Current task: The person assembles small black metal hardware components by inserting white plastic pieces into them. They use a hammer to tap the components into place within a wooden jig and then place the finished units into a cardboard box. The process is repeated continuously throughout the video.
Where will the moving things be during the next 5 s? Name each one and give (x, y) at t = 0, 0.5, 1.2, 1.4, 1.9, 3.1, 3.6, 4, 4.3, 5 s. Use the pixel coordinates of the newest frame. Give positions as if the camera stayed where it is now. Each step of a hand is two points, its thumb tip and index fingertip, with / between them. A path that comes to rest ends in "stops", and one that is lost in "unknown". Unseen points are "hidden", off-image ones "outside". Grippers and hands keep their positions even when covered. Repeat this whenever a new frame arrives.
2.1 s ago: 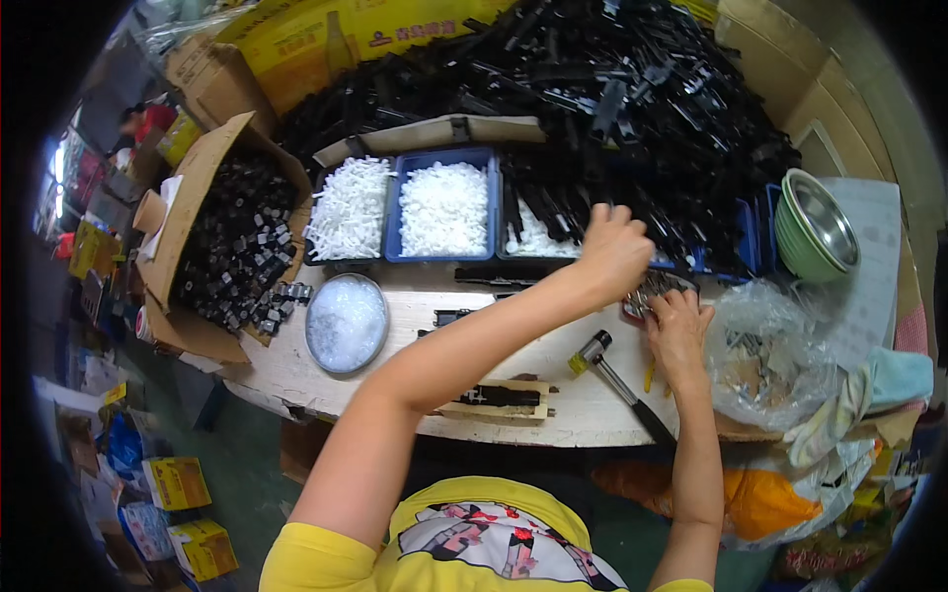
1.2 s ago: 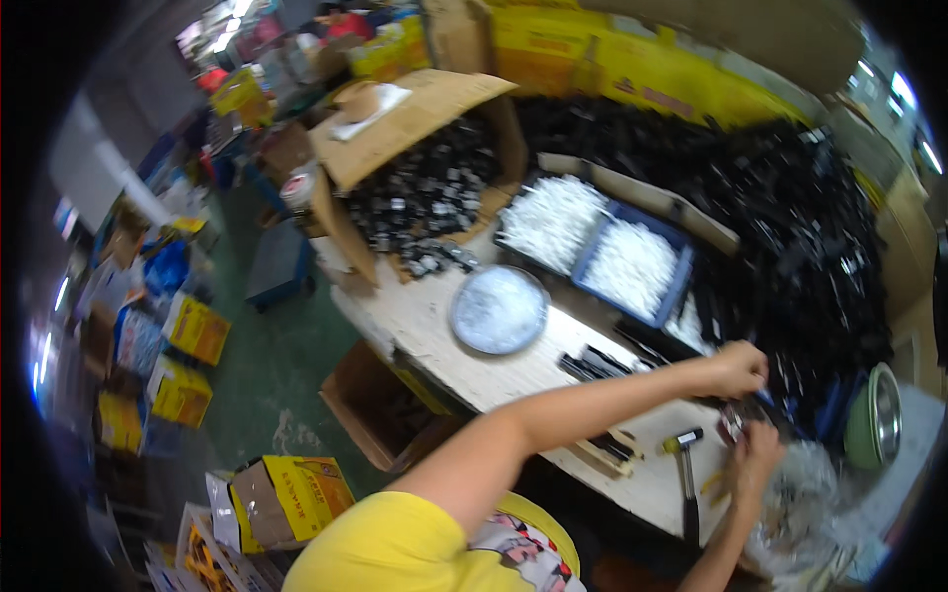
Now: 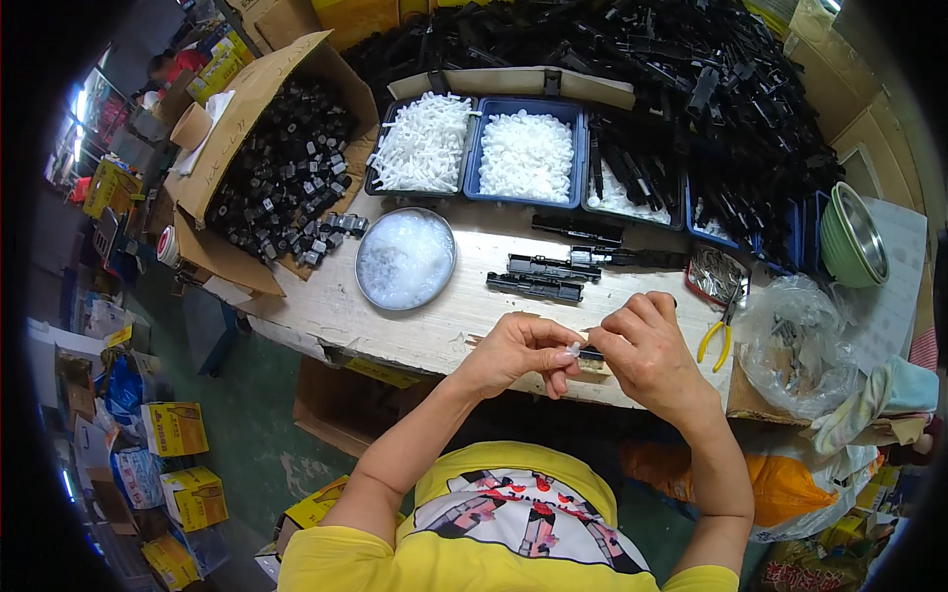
long black channel housing: (588, 355) (588, 355) (588, 355) (588, 355) (588, 355) hidden (564, 346) stops
small white plastic roller: (575, 349) (541, 343) hidden hidden hidden hidden hidden hidden hidden hidden
small white plastic piece: hidden hidden hidden hidden (703, 219) (588, 350) hidden hidden hidden hidden
left hand: (569, 355)/(581, 344) (515, 238)/(519, 229) (694, 229)/(696, 228) (701, 225)/(699, 224) (705, 220)/(706, 215) (578, 354)/(586, 336) (556, 347)/(565, 328) (549, 356)/(549, 350) (550, 356)/(551, 349) (560, 363)/(565, 348)
right hand: (611, 354)/(597, 341) (636, 344)/(632, 336) (672, 358)/(671, 348) (677, 358)/(676, 349) (684, 349)/(687, 345) (601, 348)/(599, 342) (587, 354)/(588, 347) (572, 357)/(575, 354) (572, 358)/(570, 350) (799, 390)/(803, 379)

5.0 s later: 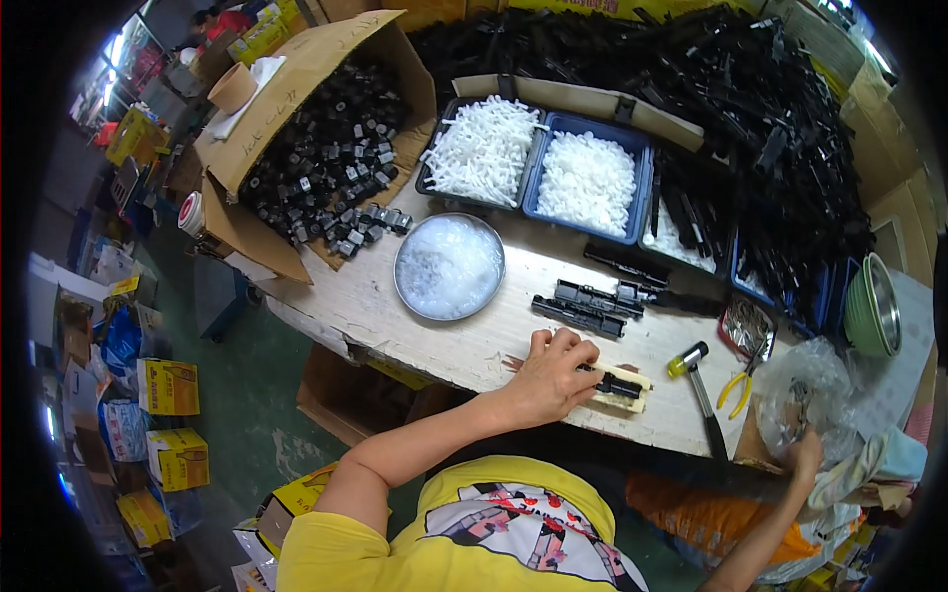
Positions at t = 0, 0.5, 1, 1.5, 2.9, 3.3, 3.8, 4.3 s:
small silver metal strip: hidden hidden hidden hidden (609, 370) (614, 373) (622, 384) (621, 387)
left hand: (589, 392)/(597, 378) (492, 215)/(502, 194) (499, 206)/(507, 198) (424, 230)/(425, 217) (580, 347)/(583, 341) (583, 350)/(587, 344) (592, 362)/(593, 348) (593, 389)/(598, 358)
right hand: (799, 442)/(805, 431) (799, 434)/(800, 426) (800, 425)/(805, 415) (813, 406)/(815, 405) (622, 387)/(622, 378) (628, 391)/(629, 382) (639, 397)/(639, 385) (639, 399)/(642, 385)

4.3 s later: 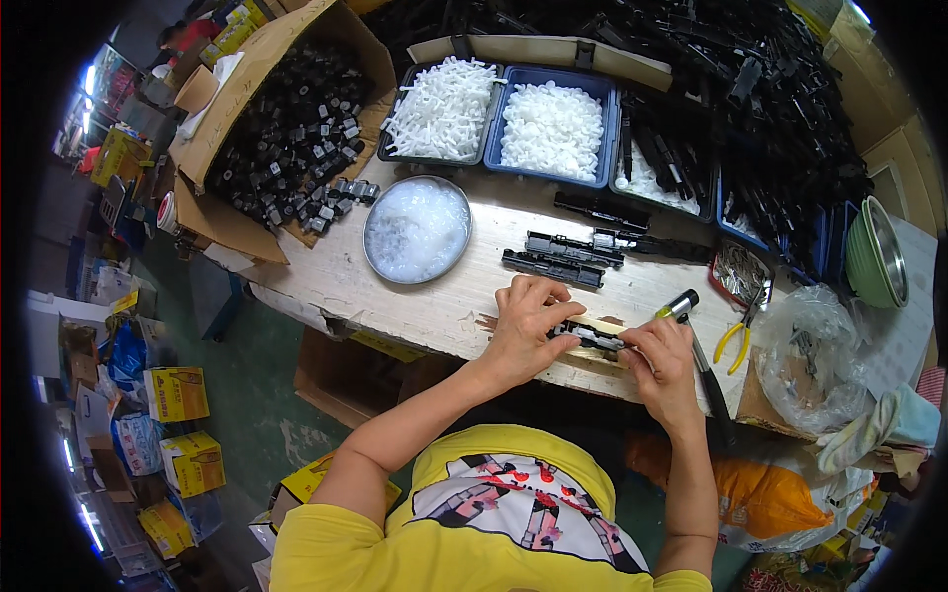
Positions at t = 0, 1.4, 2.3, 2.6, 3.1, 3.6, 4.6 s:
flat black metal bar: (671, 249) (671, 249) (660, 249) (631, 237) (632, 244) (651, 250) (691, 265)
left hand: (575, 346)/(579, 312) (573, 347)/(574, 337) (568, 347)/(572, 342) (566, 349)/(571, 342) (567, 348)/(571, 341) (567, 347)/(569, 339) (567, 341)/(568, 316)
right hand: (626, 355)/(628, 340) (624, 351)/(620, 340) (676, 263)/(673, 238) (643, 256)/(643, 226) (621, 243)/(634, 222) (607, 227)/(614, 205) (741, 279)/(740, 262)

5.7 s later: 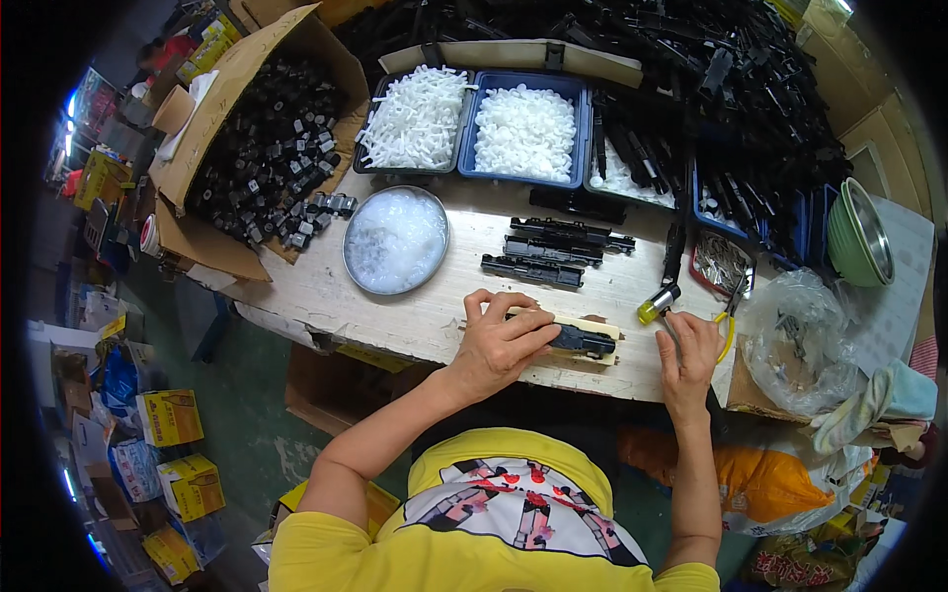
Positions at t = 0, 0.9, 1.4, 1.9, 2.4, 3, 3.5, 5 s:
hammer with yellow tip and black grip: (677, 343) (645, 363) (647, 388) (622, 362) (574, 320) (661, 358) (665, 338) (665, 338)
yellow-handled pliers: (727, 318) (727, 318) (727, 318) (727, 318) (727, 318) (727, 318) (727, 318) (536, 385)
long black channel housing: (566, 340) (563, 336) (564, 334) (555, 335) (538, 327) (558, 334) (569, 316) (462, 397)
black metal cover plate: (572, 337) (566, 333) (567, 331) (558, 331) (539, 325) (561, 332) (573, 316) (462, 396)
left hand: (544, 351)/(556, 329) (519, 346)/(563, 336) (527, 350)/(564, 338) (519, 330)/(552, 289) (504, 348)/(504, 291) (520, 348)/(530, 292) (559, 325)/(577, 303) (491, 366)/(503, 376)
right hand: (659, 338)/(671, 317) (640, 355)/(643, 337) (616, 368)/(628, 369) (593, 344)/(597, 327) (545, 317)/(562, 317) (641, 337)/(646, 321) (693, 322)/(707, 311) (549, 407)/(567, 393)

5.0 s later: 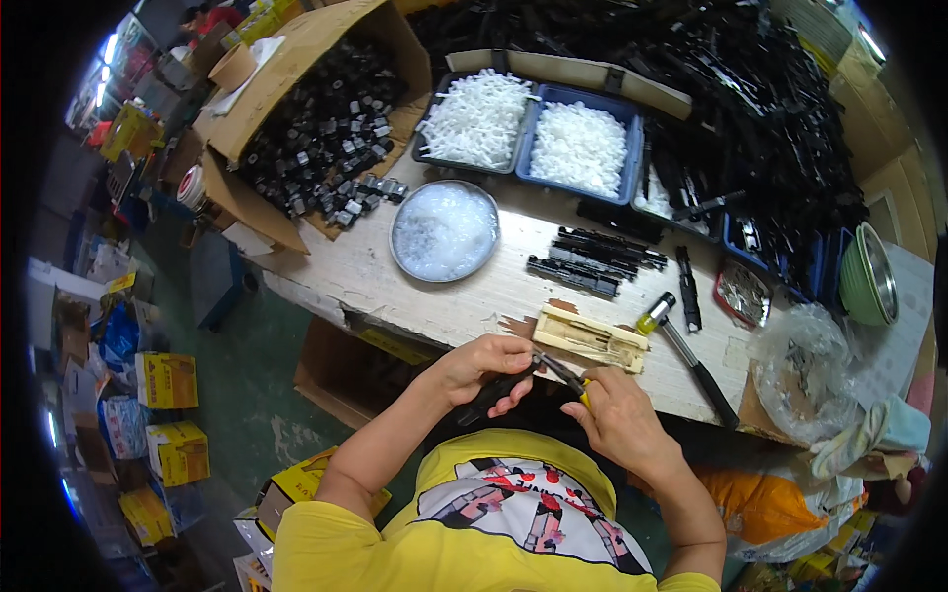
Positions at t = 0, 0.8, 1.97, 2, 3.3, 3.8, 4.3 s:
yellow-handled pliers: (575, 382) hidden (748, 353) stops
long black channel housing: (572, 277) (572, 277) (584, 337) (582, 335) (594, 337) (608, 339) (608, 339)
small grey metal block: hidden hidden (459, 291) (462, 293) (558, 329) stops
left hand: (529, 361)/(537, 374) (377, 205)/(365, 198) (451, 297)/(459, 281) (458, 300)/(467, 284) (559, 327)/(557, 322) (589, 195)/(574, 187) (570, 177)/(572, 176)
right hand: (577, 408)/(595, 396) (719, 344)/(722, 331) (570, 350)/(576, 346) (562, 343)/(569, 340) (606, 344)/(616, 317) (738, 302)/(742, 296) (735, 295)/(734, 294)

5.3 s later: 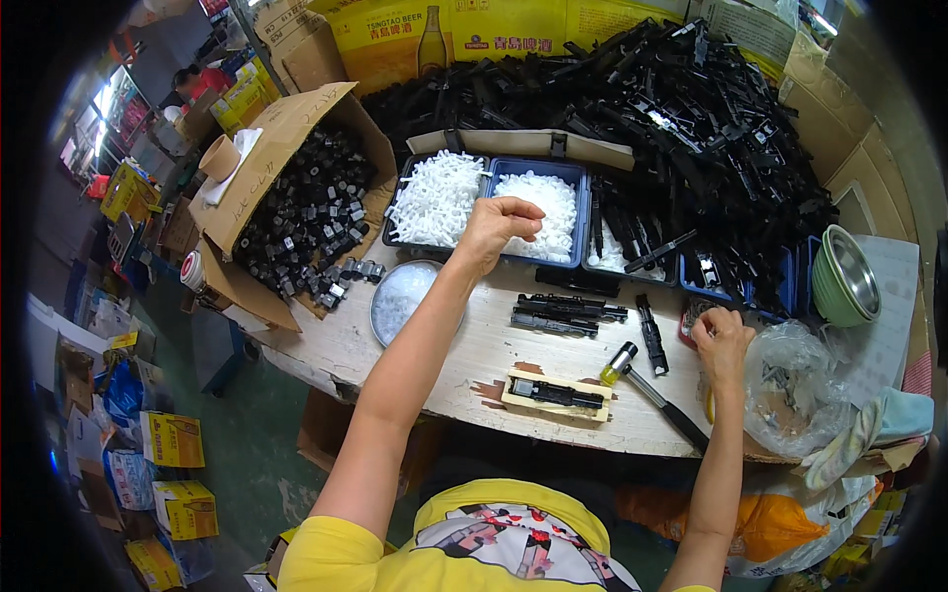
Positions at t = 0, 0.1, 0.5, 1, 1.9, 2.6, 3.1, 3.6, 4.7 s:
long black channel housing: (557, 394) (557, 394) (557, 394) (557, 394) (557, 394) (533, 390) (564, 392) stops
small white plastic roller: hidden (558, 244) (569, 382) (554, 390) (547, 380) (537, 378) hidden hidden hidden
left hand: (540, 227)/(542, 217) (551, 252)/(554, 241) (560, 383)/(568, 370) (550, 399)/(560, 377) (544, 392)/(552, 374) (533, 388)/(543, 370) (589, 314)/(586, 307) (594, 249)/(597, 248) (556, 391)/(567, 383)
right hand: (701, 321)/(704, 325) (683, 331)/(684, 335) (584, 382)/(587, 382) (567, 382)/(571, 385) (561, 386)/(564, 379) (554, 389)/(553, 386) (682, 343)/(684, 337) (703, 332)/(703, 328) (581, 385)/(576, 380)

